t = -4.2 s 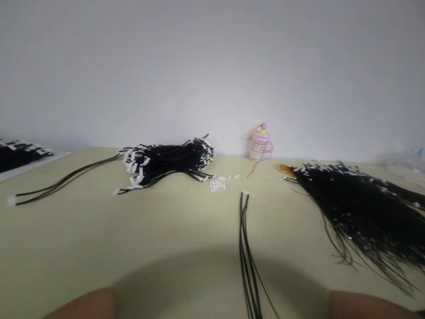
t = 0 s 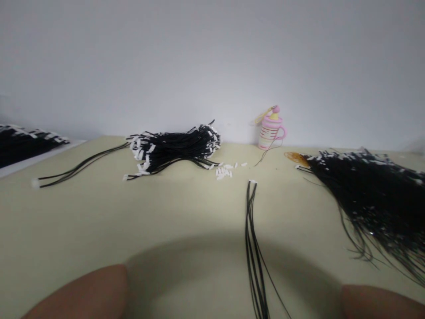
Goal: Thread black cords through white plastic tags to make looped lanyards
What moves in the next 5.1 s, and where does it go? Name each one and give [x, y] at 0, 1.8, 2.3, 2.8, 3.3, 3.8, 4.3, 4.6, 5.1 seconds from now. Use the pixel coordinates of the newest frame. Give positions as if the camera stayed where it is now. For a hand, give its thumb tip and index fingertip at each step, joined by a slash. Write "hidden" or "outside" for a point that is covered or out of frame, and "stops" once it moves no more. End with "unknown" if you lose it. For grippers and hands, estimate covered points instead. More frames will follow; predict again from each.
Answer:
black cord bundle with white end connector: [253, 248] [253, 248] [253, 248] [253, 248] [246, 247] [257, 246] [269, 244] [265, 244] [264, 236]
small white plastic tag: hidden hidden [234, 184] [292, 195] [294, 208] [284, 221] [294, 214] stops

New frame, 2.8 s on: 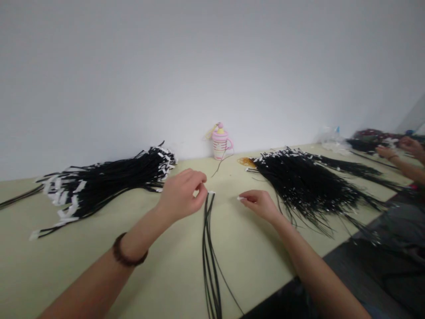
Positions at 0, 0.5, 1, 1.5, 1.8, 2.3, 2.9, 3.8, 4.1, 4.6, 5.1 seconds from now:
black cord bundle with white end connector: [209, 253] [203, 264] [207, 259] [220, 251] [216, 252] [214, 246] [217, 276] [224, 271] [224, 274] [223, 274] [222, 278]
small white plastic tag: [240, 198] [242, 209] [235, 224] [240, 215] [240, 215] [240, 216] [244, 222] [242, 230] [243, 230] [243, 231] [242, 235]
right hand: [240, 199]/[238, 198] [246, 209]/[238, 208] [240, 226]/[233, 225] [245, 217]/[241, 216] [246, 217]/[242, 214] [244, 218]/[241, 217] [250, 226]/[245, 224] [248, 232]/[244, 231] [247, 233]/[243, 231] [248, 233]/[244, 232] [245, 237]/[242, 236]

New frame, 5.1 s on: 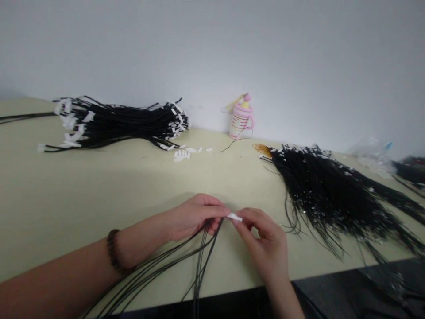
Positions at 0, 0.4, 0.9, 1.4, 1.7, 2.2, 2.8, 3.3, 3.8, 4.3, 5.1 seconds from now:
black cord bundle with white end connector: [198, 253] [198, 249] [199, 253] [199, 253] [200, 256] [203, 255] [189, 230] [192, 238] [198, 251] [202, 253] [202, 254]
small white plastic tag: [234, 217] [233, 205] [236, 213] [238, 213] [239, 216] [237, 207] [206, 162] [211, 176] [226, 200] [231, 207] [231, 207]
left hand: [231, 213]/[229, 223] [229, 205]/[226, 215] [232, 213]/[229, 223] [233, 212]/[230, 224] [234, 214]/[231, 224] [234, 206]/[228, 218] [203, 162]/[205, 170] [211, 176]/[208, 185] [225, 199]/[216, 212] [229, 205]/[227, 216] [229, 205]/[226, 218]
right hand: [238, 220]/[235, 219] [222, 225]/[219, 229] [223, 224]/[216, 230] [224, 220]/[217, 230] [223, 227]/[217, 232] [222, 222]/[215, 232] [237, 245]/[238, 281] unknown

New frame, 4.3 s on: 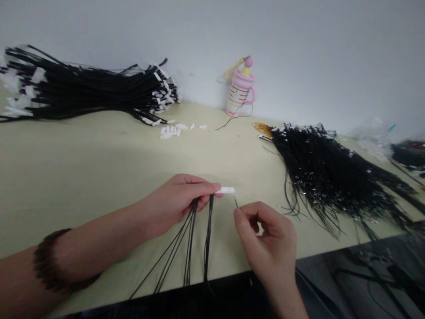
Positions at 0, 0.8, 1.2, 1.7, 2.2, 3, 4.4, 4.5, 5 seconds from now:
small white plastic tag: [226, 190] [226, 190] [227, 193] [227, 199] [226, 192] [229, 193] [226, 189] [225, 189] [223, 185]
left hand: [224, 187]/[221, 199] [223, 187]/[219, 202] [225, 191]/[214, 208] [228, 197]/[219, 213] [223, 190]/[212, 207] [227, 192]/[212, 210] [222, 186]/[217, 202] [221, 186]/[218, 202] [221, 181]/[220, 193]
right hand: [241, 213]/[239, 227] [240, 208]/[236, 222] [239, 207]/[233, 221] [235, 210]/[230, 218] [239, 207]/[236, 204] [215, 215]/[209, 226] [344, 209]/[345, 191] [281, 202]/[281, 204] [248, 216]/[247, 234]

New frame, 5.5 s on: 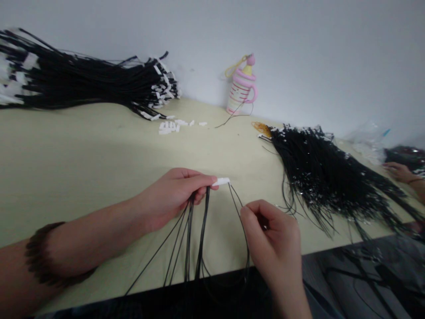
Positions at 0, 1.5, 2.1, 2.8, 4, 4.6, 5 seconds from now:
small white plastic tag: [222, 182] [228, 196] [226, 191] [228, 197] [225, 191] [222, 182] [219, 179]
left hand: [219, 179]/[219, 191] [226, 193]/[220, 208] [224, 188]/[212, 205] [227, 194]/[216, 207] [224, 189]/[213, 202] [220, 181]/[208, 196] [217, 179]/[210, 193]
right hand: [246, 211]/[244, 227] [240, 209]/[234, 221] [236, 207]/[235, 220] [251, 193]/[238, 198] [250, 200]/[250, 182] [206, 217]/[209, 216] [289, 232]/[285, 238]

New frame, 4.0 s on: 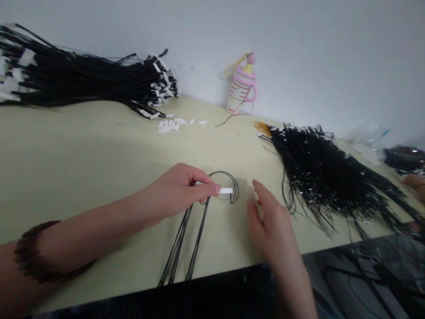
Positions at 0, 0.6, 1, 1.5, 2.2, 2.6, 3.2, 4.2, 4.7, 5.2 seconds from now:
black cord bundle with white end connector: [185, 237] [188, 233] [187, 231] [195, 229] [196, 229] [197, 229] [198, 229] [198, 235] [197, 235] [192, 219]
small white plastic tag: [225, 191] [222, 181] [219, 179] [218, 177] [218, 177] [219, 178] [220, 179] [223, 188] [222, 189] [219, 165]
left hand: [224, 188]/[213, 202] [220, 180]/[208, 195] [217, 178]/[210, 192] [217, 175]/[213, 187] [216, 178]/[214, 189] [218, 176]/[213, 189] [220, 178]/[205, 195] [223, 185]/[213, 200] [223, 185]/[212, 201] [214, 164]/[195, 181]
right hand: [250, 200]/[250, 181] [206, 216]/[208, 215] [290, 232]/[286, 239] unknown

